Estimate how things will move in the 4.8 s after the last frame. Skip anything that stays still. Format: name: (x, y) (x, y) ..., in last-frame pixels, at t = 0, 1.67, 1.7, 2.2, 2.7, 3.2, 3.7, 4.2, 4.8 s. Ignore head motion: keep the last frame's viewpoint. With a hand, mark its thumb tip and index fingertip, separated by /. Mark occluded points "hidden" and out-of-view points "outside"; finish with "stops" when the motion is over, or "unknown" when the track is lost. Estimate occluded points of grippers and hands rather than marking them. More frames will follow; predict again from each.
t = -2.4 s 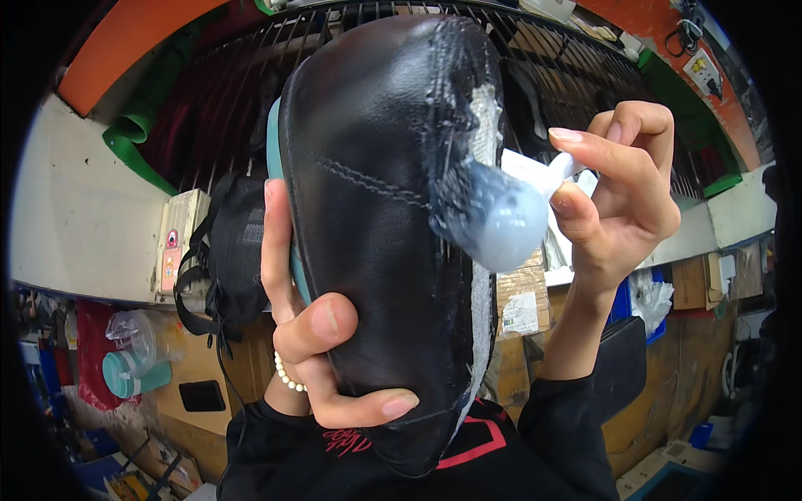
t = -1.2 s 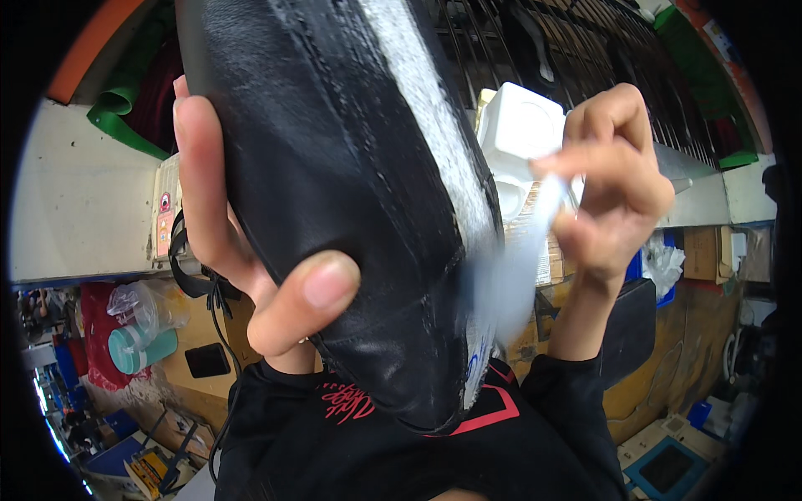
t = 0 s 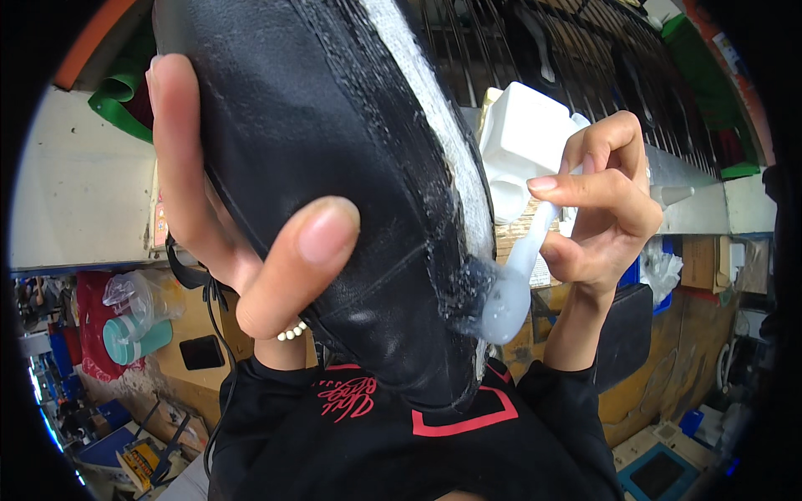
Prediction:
black leather shoe marked 46: (345, 188) (373, 222) (373, 222) (246, 259) (341, 187) (332, 201) (328, 225) (358, 217) (372, 224)
white glue brush: (529, 250) (530, 302) (530, 306) (533, 207) (539, 271) (474, 238) (502, 262) (521, 286) (521, 275)
left hand: (322, 201)/(285, 174) (357, 162)/(259, 112) (351, 161)/(256, 111) (305, 160)/(204, 115) (331, 143)/(230, 97) (340, 140)/(236, 99) (437, 205)/(257, 95) (358, 176)/(264, 84) (364, 175)/(299, 91)
right hand: (512, 258)/(533, 182) (514, 310)/(538, 239) (514, 317)/(536, 246) (543, 218)/(557, 214) (531, 282)/(543, 242) (475, 262)/(507, 193) (485, 288)/(502, 198) (502, 318)/(511, 222) (503, 308)/(512, 212)

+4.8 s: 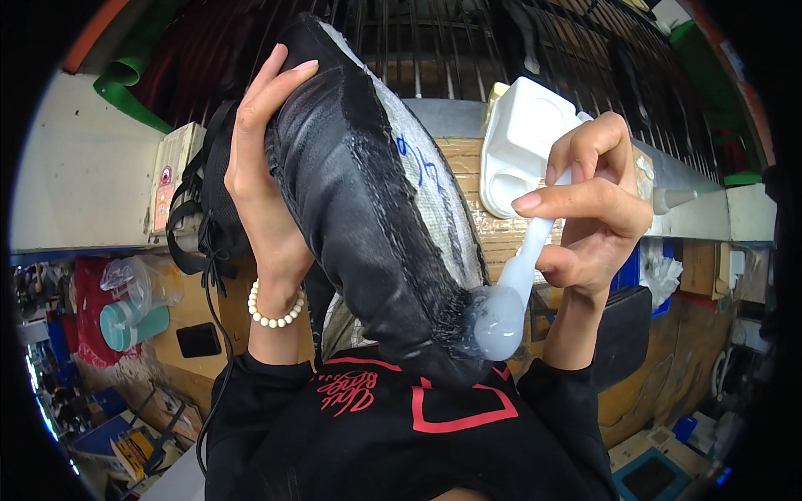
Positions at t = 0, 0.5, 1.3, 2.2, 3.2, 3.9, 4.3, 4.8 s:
black leather shoe marked 46: (376, 207) (393, 231) (392, 253) (377, 279) (303, 193) (327, 117) (360, 106) (377, 130)
white glue brush: (526, 261) (510, 254) (465, 219) (335, 157) (584, 101) (582, 295) (462, 79) outside
white insole-shaped filler pad: hidden hidden hidden hidden (570, 152) (564, 309) (412, 188) (378, 117)
left hand: (369, 158)/(308, 71) (403, 204)/(363, 105) (391, 265)/(441, 227) (372, 219)/(455, 245) (188, 201)/(317, 105) (223, 100)/(334, 48) (247, 108)/(348, 55) (243, 152)/(342, 72)
right hand: (508, 293)/(518, 198) (488, 299)/(498, 187) (444, 236)/(441, 151) (380, 171)/(379, 136) (566, 123)/(577, 128) (566, 295)/(561, 279) (402, 150)/(409, 124) (361, 27)/outside

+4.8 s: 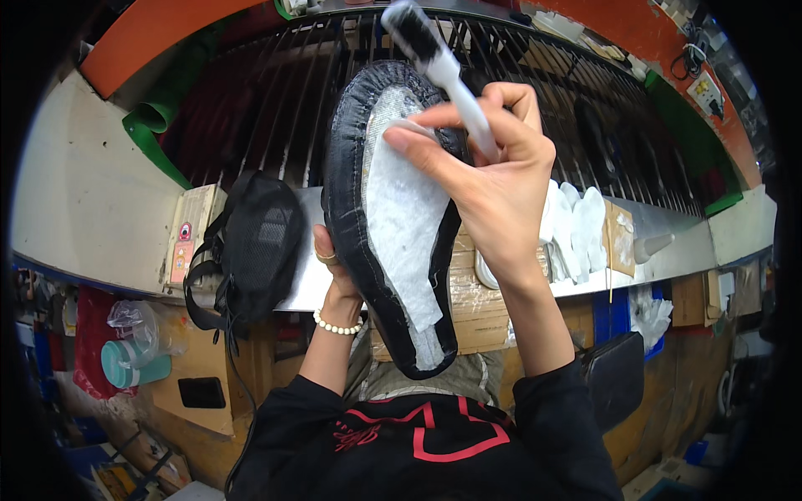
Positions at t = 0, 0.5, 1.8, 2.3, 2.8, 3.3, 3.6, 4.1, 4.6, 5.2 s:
black leather shoe marked 46: (395, 219) (383, 249) (398, 256) (398, 260) (394, 263) (371, 259) (372, 262) (335, 172) (344, 110) (336, 102)
black leather shoe with white underside: (490, 113) (490, 113) (490, 113) (490, 113) (490, 113) (490, 113) (490, 113) (490, 113) (490, 113) (472, 104)
white glue brush: (456, 90) (458, 166) (478, 230) (473, 153) (528, 158) (464, 246) (450, 243) (632, 262) (632, 252) (618, 267)
white insole-shaped filler pad: (407, 219) (381, 217) (408, 233) (413, 254) (404, 257) (376, 242) (370, 223) hidden hidden hidden
left hand: (275, 227)/(368, 168) (294, 221)/(361, 190) (309, 231)/(368, 196) (286, 242)/(360, 203) (276, 248)/(354, 209) (263, 247)/(345, 205) (269, 234)/(356, 198) (341, 150)/(369, 145) (313, 143)/(344, 130) (457, 121)/(445, 98)
right hand: (396, 143)/(420, 114) (388, 292)/(447, 193) (518, 244)/(522, 217) (503, 180)/(505, 145) (536, 188)/(537, 157) (494, 250)/(485, 219) (480, 246)/(470, 222) (624, 271)/(616, 257) (625, 262)/(617, 246) (627, 274)/(605, 265)

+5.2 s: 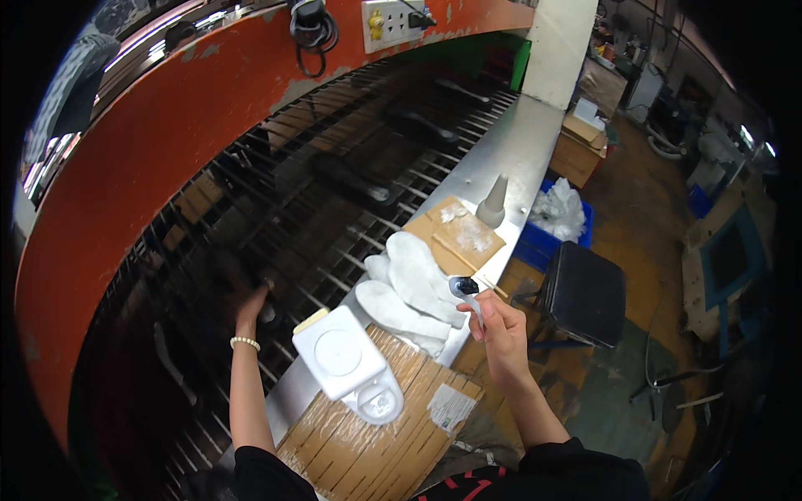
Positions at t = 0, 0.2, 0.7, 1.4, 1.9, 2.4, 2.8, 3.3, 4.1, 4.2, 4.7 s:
black leather shoe with white underside: (241, 282) (240, 277) (193, 422) outside outside outside outside (293, 488) (317, 488) (318, 488) (301, 494)
white glue brush: (471, 301) (480, 291) (452, 303) (407, 384) (417, 388) (399, 411) (322, 500) (271, 495) (264, 478) (290, 495) outside
left hand: (255, 287)/(231, 277) (267, 294)/(261, 291) (177, 448)/(189, 401) outside/(179, 499) outside outside outside outside outside outside outside
right hand: (484, 301)/(459, 309) (490, 296)/(466, 306) (465, 316)/(454, 310) (418, 386)/(415, 380) (429, 386)/(432, 376) (409, 416)/(399, 403) outside/(311, 490) outside/(275, 482) (283, 493)/(256, 462) outside/(268, 470) outside/(304, 486)

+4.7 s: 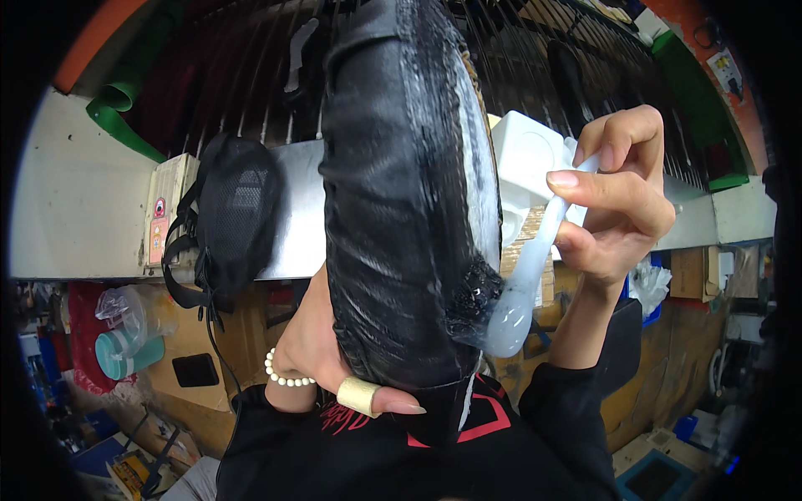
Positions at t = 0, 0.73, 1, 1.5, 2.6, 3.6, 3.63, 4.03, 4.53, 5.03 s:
black leather shoe with white underside: (407, 213) (371, 236) (351, 237) (345, 249) (304, 257) (366, 303) (369, 304) (348, 324) (384, 339) (364, 329)
white glue brush: (539, 250) (535, 287) (530, 302) (472, 224) (530, 308) (463, 282) (460, 282) (399, 276) (397, 287) (538, 210)
left hand: (408, 421)/(434, 275) (379, 397)/(369, 296) (346, 408)/(350, 297) (265, 341)/(306, 236) (191, 309)/(242, 203) (265, 216)/(326, 194) (274, 216)/(337, 197) (353, 248)/(406, 242) (393, 281)/(470, 308) (257, 291)/(348, 205)
right hand: (532, 250)/(546, 178) (541, 273)/(556, 220) (527, 294)/(545, 243) (479, 243)/(485, 206) (522, 313)/(525, 257) (466, 299)/(450, 240) (461, 298)/(445, 240) (409, 284)/(383, 235) (404, 287)/(388, 257) (521, 233)/(526, 202)

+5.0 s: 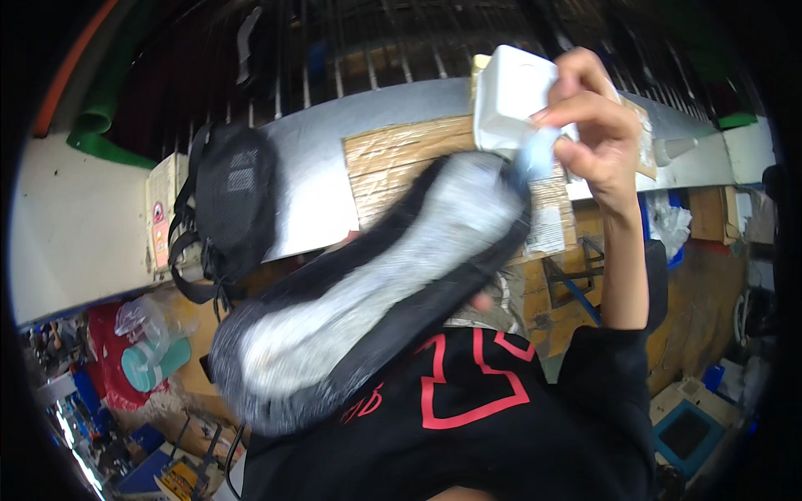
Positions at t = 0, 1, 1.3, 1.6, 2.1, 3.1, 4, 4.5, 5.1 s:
black leather shoe with white underside: (370, 294) (271, 153) (233, 117) (264, 129) (328, 120) (331, 176) (308, 183) (313, 193) (338, 208)
white glue brush: (545, 140) (579, 165) (522, 199) (468, 120) outside (533, 232) (486, 212) (505, 206) (491, 222)
left hand: (249, 271)/(337, 165) (244, 140)/(158, 122) (298, 170)/(178, 177) (273, 213)/(170, 105) (324, 237)/(258, 113) (243, 190)/(176, 92) (319, 134)/(167, 122) (326, 129)/(179, 111) (351, 156)/(189, 84)
right hand: (530, 168)/(530, 132) (579, 180)/(578, 174) (517, 218)/(544, 164) (472, 159)/(509, 82) (538, 7)/outside (522, 235)/(528, 143) (481, 233)/(496, 160) (492, 226)/(497, 134) (493, 227)/(492, 155)

